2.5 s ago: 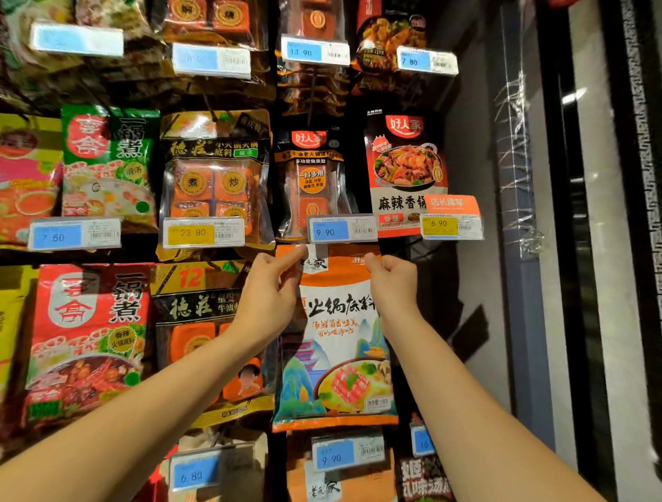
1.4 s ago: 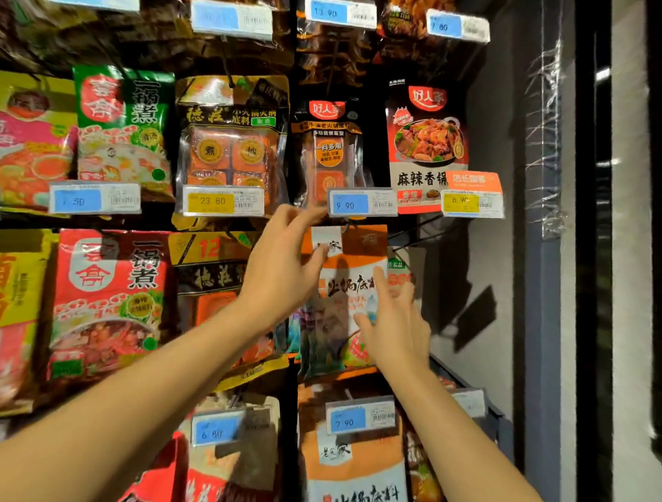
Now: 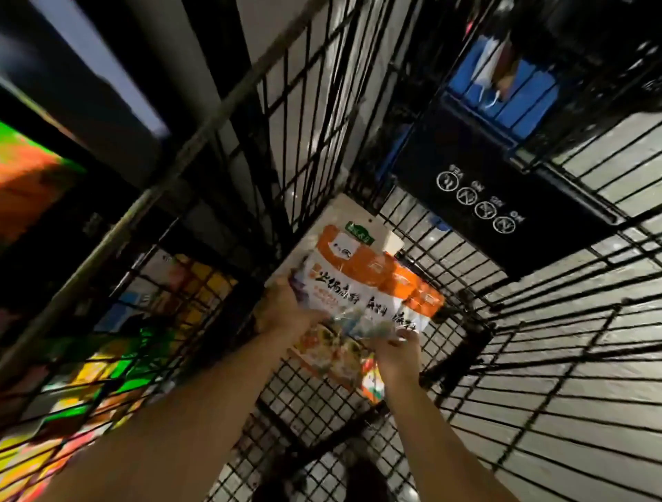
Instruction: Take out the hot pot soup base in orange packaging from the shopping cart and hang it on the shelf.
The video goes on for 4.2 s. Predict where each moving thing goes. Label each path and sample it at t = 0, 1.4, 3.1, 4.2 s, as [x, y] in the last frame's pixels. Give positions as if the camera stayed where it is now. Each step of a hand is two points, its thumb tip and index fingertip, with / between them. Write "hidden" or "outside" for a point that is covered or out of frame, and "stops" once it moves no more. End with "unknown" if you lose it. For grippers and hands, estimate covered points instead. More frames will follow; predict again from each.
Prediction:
orange hot pot soup base packet: [333, 292] [280, 377] [270, 390] outside
white dry pot sauce packet with shrimp picture: [346, 228] [346, 228] [322, 269] hidden
left hand: [329, 313]/[296, 288] [273, 391]/[277, 375] [265, 406]/[257, 381] outside
right hand: [371, 332]/[384, 329] [389, 337]/[417, 341] [347, 279]/[352, 269] [337, 382]/[295, 371]

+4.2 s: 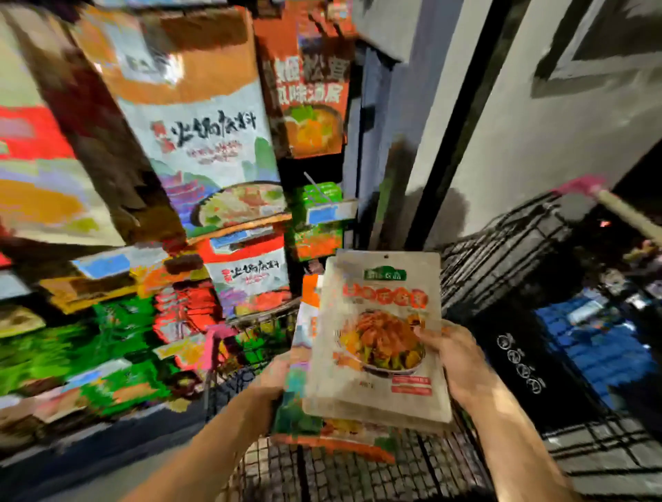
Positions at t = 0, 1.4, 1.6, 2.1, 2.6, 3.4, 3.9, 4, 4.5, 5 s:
orange hot pot soup base packet: [301, 373] outside outside outside outside outside outside outside outside outside
right hand: [412, 333]/[403, 325] outside outside outside outside outside outside outside unknown

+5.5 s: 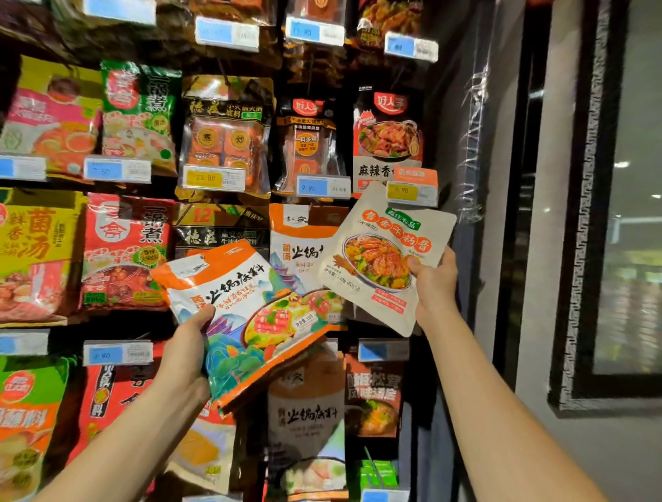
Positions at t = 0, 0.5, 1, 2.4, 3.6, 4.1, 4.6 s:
orange hot pot soup base packet: [253, 318] [246, 317] [248, 315] [272, 337] [314, 262] [316, 261] [310, 271]
orange hot pot soup base packet: hidden hidden hidden [201, 305] [208, 330] [204, 330] [201, 327]
left hand: [221, 305]/[233, 307] [220, 304]/[231, 306] [220, 300]/[228, 302] [218, 299]/[233, 320] [173, 309]/[179, 314] [169, 310]/[175, 315] [165, 305]/[170, 312]
right hand: [407, 262]/[426, 245] [402, 260]/[416, 246] [401, 258]/[425, 244] [294, 318]/[295, 305] [337, 251]/[344, 210] [341, 246]/[335, 221] [336, 269]/[335, 222]

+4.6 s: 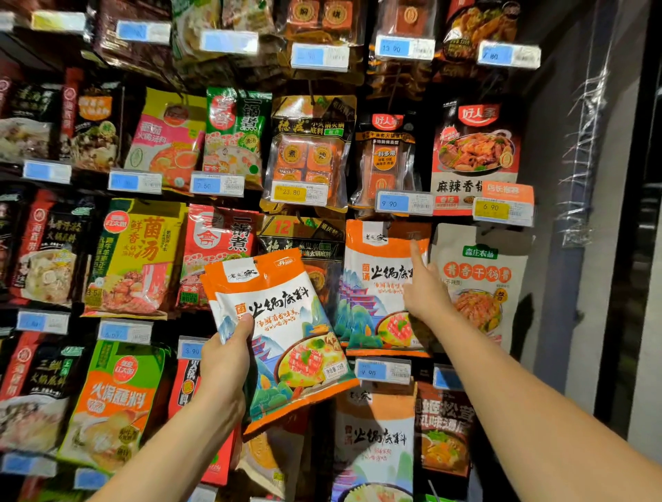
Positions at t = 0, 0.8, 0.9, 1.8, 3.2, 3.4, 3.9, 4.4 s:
orange hot pot soup base packet: [385, 288] [401, 233] [401, 233] hidden hidden hidden hidden hidden
orange hot pot soup base packet: [281, 335] [364, 332] [380, 316] [393, 288] hidden hidden hidden hidden
orange hot pot soup base packet: hidden [294, 310] [304, 332] [290, 329] [394, 289] [392, 290] [384, 290] [379, 283]
left hand: [252, 311]/[254, 318] [308, 300]/[314, 314] [296, 304]/[301, 314] [265, 300]/[270, 303] [367, 270]/[351, 228] [362, 271]/[349, 236] [373, 236]/[382, 187] [356, 239]/[375, 201]
right hand: [411, 287]/[412, 238] [393, 288]/[392, 251] [410, 275]/[405, 243] [417, 247]/[418, 225] [423, 235]/[424, 220] [420, 237]/[421, 223] [374, 288]/[397, 252] [377, 300]/[394, 264]

